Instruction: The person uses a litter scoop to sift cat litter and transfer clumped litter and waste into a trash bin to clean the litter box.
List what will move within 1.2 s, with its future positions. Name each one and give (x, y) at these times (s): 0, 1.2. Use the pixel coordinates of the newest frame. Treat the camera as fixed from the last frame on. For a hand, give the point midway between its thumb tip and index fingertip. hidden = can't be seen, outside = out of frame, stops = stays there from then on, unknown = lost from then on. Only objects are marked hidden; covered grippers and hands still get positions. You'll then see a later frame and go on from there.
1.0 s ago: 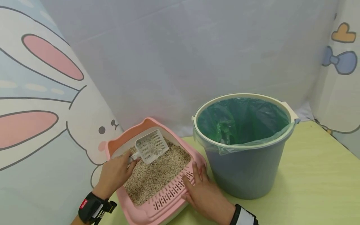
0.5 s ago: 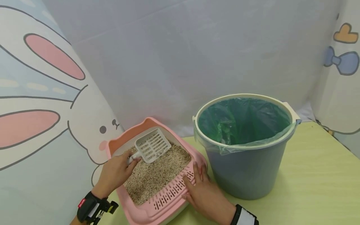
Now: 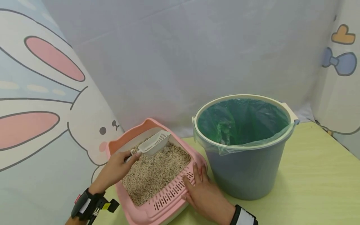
white slotted litter scoop: (154, 143) (203, 111)
left hand: (142, 158) (186, 121)

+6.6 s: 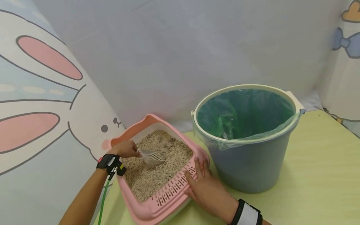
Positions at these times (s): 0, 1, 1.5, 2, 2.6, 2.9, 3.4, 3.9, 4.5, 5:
white slotted litter scoop: (151, 157) (161, 151) (162, 148) (166, 145) (162, 139) (159, 141) (150, 141) (145, 137) (142, 135) (146, 140)
left hand: (141, 155) (151, 152) (154, 150) (157, 147) (156, 145) (151, 147) (141, 151) (137, 150) (136, 149) (139, 151)

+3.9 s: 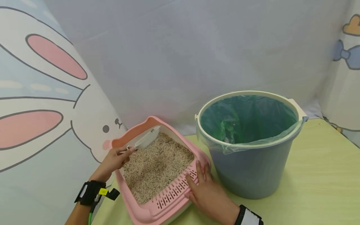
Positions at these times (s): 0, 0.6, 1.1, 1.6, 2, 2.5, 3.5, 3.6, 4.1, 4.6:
white slotted litter scoop: (147, 139) (144, 136) (148, 142) (145, 139) (144, 140) (145, 139) (166, 122) (172, 117) (214, 108) (238, 116)
left hand: (138, 151) (138, 150) (140, 152) (139, 149) (138, 149) (139, 150) (152, 135) (157, 130) (198, 116) (217, 116)

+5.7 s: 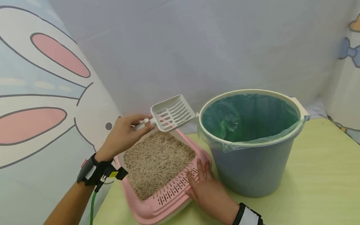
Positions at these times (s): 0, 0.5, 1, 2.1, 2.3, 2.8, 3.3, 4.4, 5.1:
white slotted litter scoop: hidden (141, 154) (139, 173) (151, 165) (155, 163) (164, 156) (168, 150) (165, 141) (155, 136)

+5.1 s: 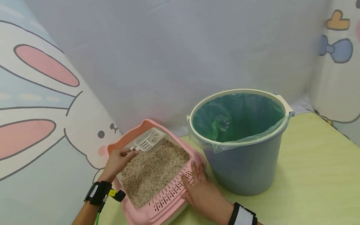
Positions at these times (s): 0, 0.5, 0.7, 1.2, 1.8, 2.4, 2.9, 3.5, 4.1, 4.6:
white slotted litter scoop: (149, 141) (144, 139) (144, 138) (146, 142) (147, 146) (150, 143) (162, 125) (210, 110) (209, 107) (155, 132)
left hand: (142, 152) (136, 156) (137, 155) (138, 155) (139, 156) (142, 154) (149, 140) (194, 117) (190, 115) (145, 144)

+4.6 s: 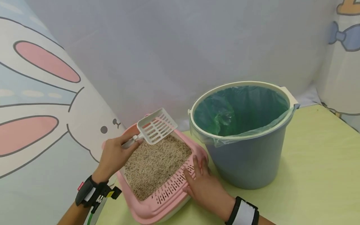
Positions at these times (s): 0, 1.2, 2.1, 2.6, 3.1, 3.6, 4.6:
white slotted litter scoop: (156, 127) (149, 178) (156, 169) (160, 163) (167, 159) (173, 154) (174, 155)
left hand: (146, 139) (139, 178) (147, 171) (151, 167) (160, 163) (166, 159) (167, 160)

